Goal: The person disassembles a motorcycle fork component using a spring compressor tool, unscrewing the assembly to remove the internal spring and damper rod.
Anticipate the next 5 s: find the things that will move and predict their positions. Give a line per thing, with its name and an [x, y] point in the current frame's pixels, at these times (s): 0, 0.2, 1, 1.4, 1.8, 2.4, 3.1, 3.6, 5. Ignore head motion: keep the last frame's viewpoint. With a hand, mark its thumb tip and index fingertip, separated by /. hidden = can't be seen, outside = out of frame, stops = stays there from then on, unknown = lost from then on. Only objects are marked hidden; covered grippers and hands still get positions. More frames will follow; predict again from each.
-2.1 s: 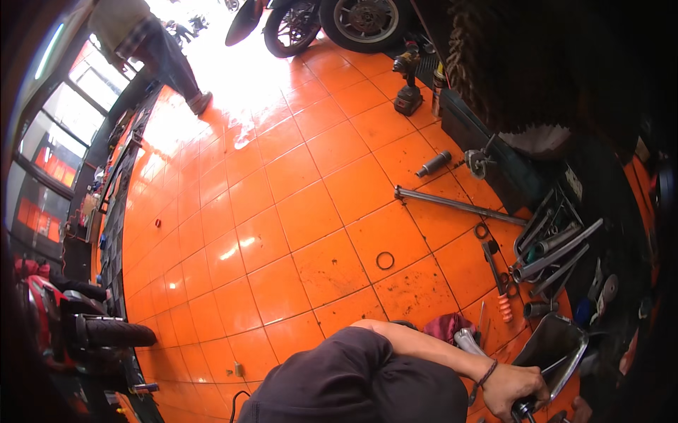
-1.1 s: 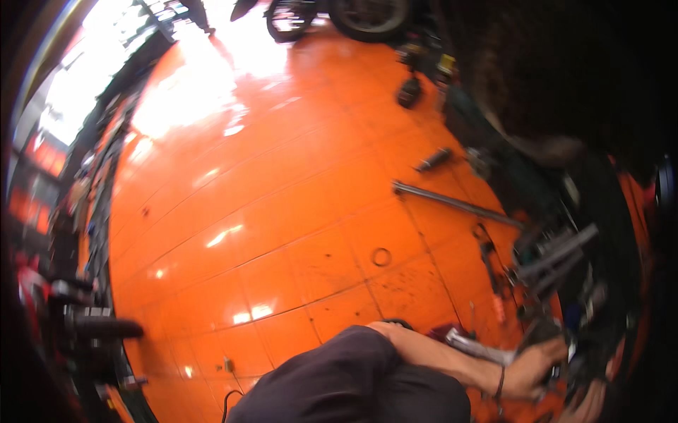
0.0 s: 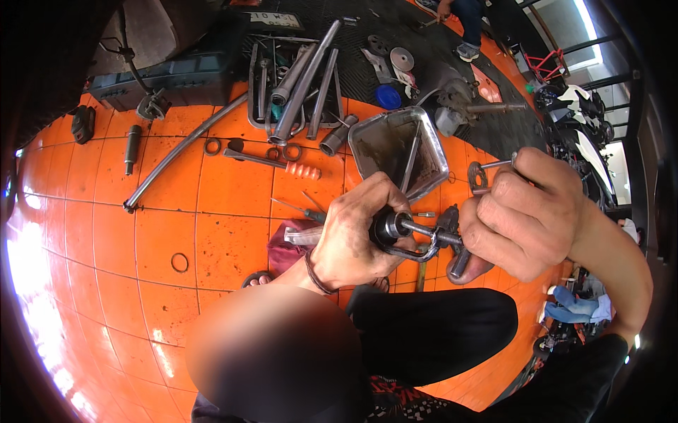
fork tube with T-handle spring compressor: [394, 226] [394, 223] [352, 210] [374, 207] [379, 225] [347, 208] [371, 218] [380, 243] [388, 244]
long black-handled screwdriver: hidden hidden hidden hidden [493, 205] [487, 252] [501, 266] [510, 286] [543, 270]
left hand: [399, 232]/[397, 213] [396, 226]/[396, 212] [373, 212]/[361, 196] [383, 237]/[381, 189] [384, 245]/[377, 206] [366, 234]/[361, 197] [381, 234]/[374, 212] [390, 260]/[381, 237] [394, 259]/[390, 240]
right hand: [449, 259]/[483, 208] [439, 262]/[492, 218] [442, 189]/[437, 169] [360, 248]/[359, 235] [510, 242]/[511, 235] [541, 293]/[546, 273] [536, 313]/[537, 293] [592, 346]/[579, 331] unknown

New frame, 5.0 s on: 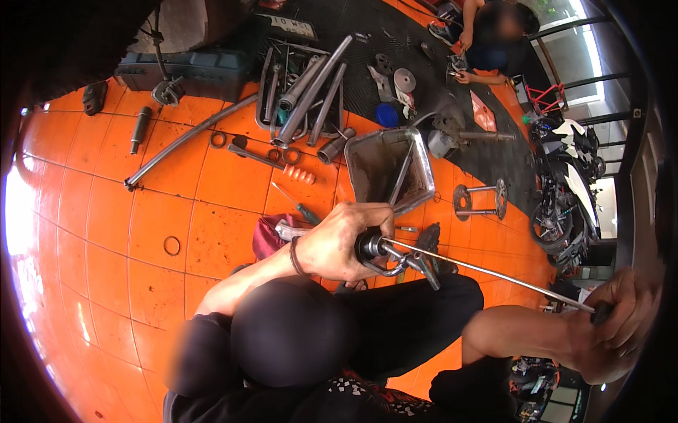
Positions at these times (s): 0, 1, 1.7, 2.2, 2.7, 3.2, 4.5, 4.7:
fork tube with T-handle spring compressor: [373, 245] [371, 228] [373, 248] [378, 238] [356, 199] [320, 200] [368, 225] [369, 227]
long black-handled screwdriver: [509, 279] [484, 267] [489, 274] [500, 252] [508, 231] [426, 269] [450, 289] [449, 286]
left hand: [377, 260]/[375, 242] [385, 244]/[377, 224] [378, 269]/[373, 242] [383, 258]/[379, 234] [374, 220]/[355, 185] [344, 213]/[333, 188] [374, 240]/[370, 219] [378, 242]/[371, 221]

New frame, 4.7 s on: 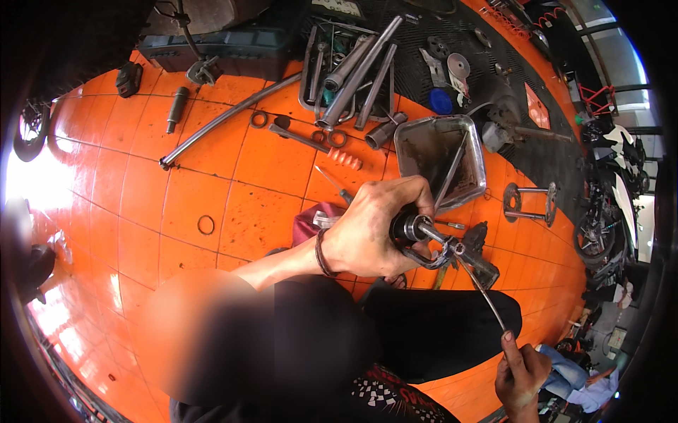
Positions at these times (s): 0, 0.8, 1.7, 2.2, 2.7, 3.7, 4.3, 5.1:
fork tube with T-handle spring compressor: [413, 227] [411, 225] [416, 233] [416, 234] [423, 247] [424, 238] [437, 264] [434, 258]
long black-handled screwdriver: [488, 299] [479, 310] [491, 314] [494, 318] [516, 325] [547, 330] [532, 348] [538, 321]
left hand: [422, 245]/[417, 222] [416, 240]/[419, 217] [429, 254]/[434, 204] [427, 254]/[431, 208] [423, 262]/[439, 227] [419, 260]/[432, 226] [438, 288]/[455, 248] [432, 281]/[456, 248]
right hand: [514, 355]/[508, 333] [496, 360]/[496, 343] [510, 362]/[512, 344] [514, 361]/[515, 344] [545, 369]/[546, 354] unknown

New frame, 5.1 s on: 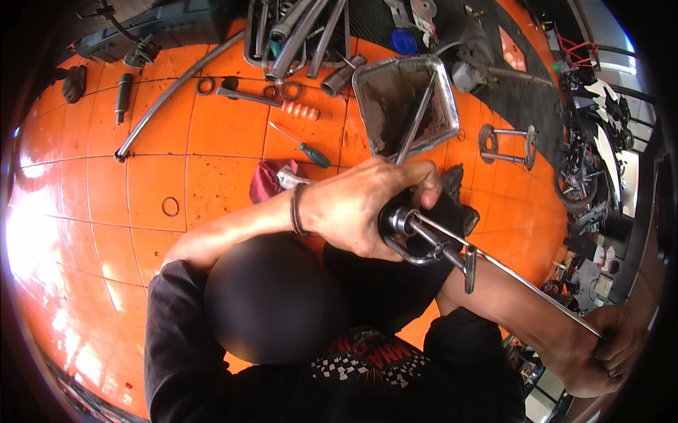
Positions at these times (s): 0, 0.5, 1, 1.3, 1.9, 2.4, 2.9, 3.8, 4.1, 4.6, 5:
fork tube with T-handle spring compressor: [400, 220] [399, 219] [396, 239] [377, 208] [336, 153] [353, 139] [359, 120] [384, 119] [399, 117] [415, 121] [411, 121]
long black-handled screwdriver: [523, 282] [506, 315] [529, 281] [514, 274] [572, 207] [492, 148] [483, 175] [463, 211] [474, 206] [509, 203] [508, 203]
left hand: [401, 245]/[425, 207] [395, 241]/[417, 205] [391, 253]/[419, 216] [379, 234]/[402, 188] [347, 191]/[362, 138] [395, 168]/[369, 140] [396, 137]/[369, 114] [421, 111]/[380, 113] [428, 114]/[386, 110] [425, 124]/[394, 111] [435, 124]/[392, 117]

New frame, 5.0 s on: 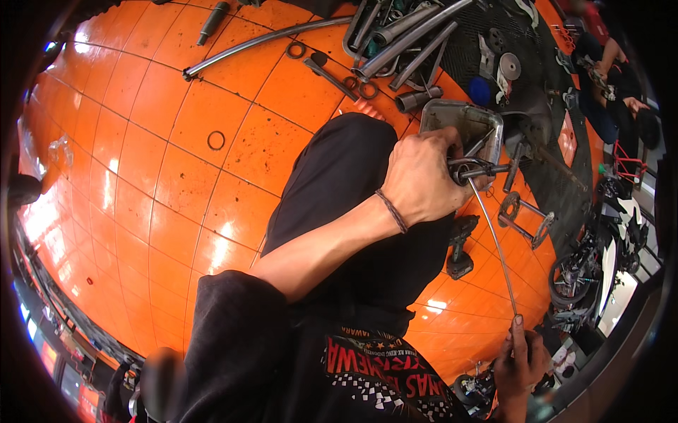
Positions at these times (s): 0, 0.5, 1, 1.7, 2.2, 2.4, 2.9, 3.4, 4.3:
fork tube with T-handle spring compressor: [463, 170] [464, 171] [462, 176] [454, 169] [449, 157] [454, 163] [467, 185] [465, 189] [456, 183]
long black-handled screwdriver: [503, 264] [501, 265] [505, 271] [515, 264] [524, 240] [525, 253] [520, 273] [527, 281] [497, 291]
left hand: [479, 181]/[450, 160] [479, 180]/[448, 159] [469, 179]/[450, 160] [459, 178]/[440, 160] [462, 161]/[441, 143] [464, 170]/[447, 150] [468, 191]/[453, 172] [468, 194]/[452, 175] [472, 177]/[447, 164]
right hand: [516, 335]/[518, 318] [507, 335]/[511, 320] [518, 340]/[522, 324] [548, 344]/[545, 321] [571, 307]/[567, 287] [565, 327]/[563, 305] [560, 348]/[550, 323] [559, 359]/[559, 331] [509, 378]/[523, 343]

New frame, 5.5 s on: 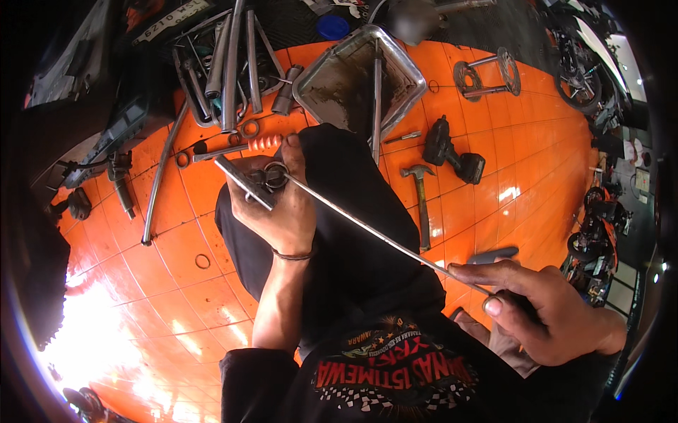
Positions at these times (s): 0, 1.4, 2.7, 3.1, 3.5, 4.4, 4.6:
fork tube with T-handle spring compressor: [273, 177] [272, 169] [337, 174] [337, 183] [337, 183] [333, 174] [330, 179]
long black-handled screwdriver: [408, 252] [405, 218] [459, 236] [486, 233] [489, 226] [473, 239] [453, 245]
left hand: [291, 141]/[270, 158] [289, 138]/[264, 139] [334, 148]/[317, 165] [329, 154]/[313, 172] [331, 156]/[313, 176] [330, 148]/[315, 164] [324, 151]/[305, 170]
right hand: [493, 310]/[461, 268] [493, 291]/[467, 259] [518, 316]/[500, 286] [578, 321]/[547, 283] [590, 321]/[580, 281] [537, 329]/[517, 291] [493, 323]/[488, 294]

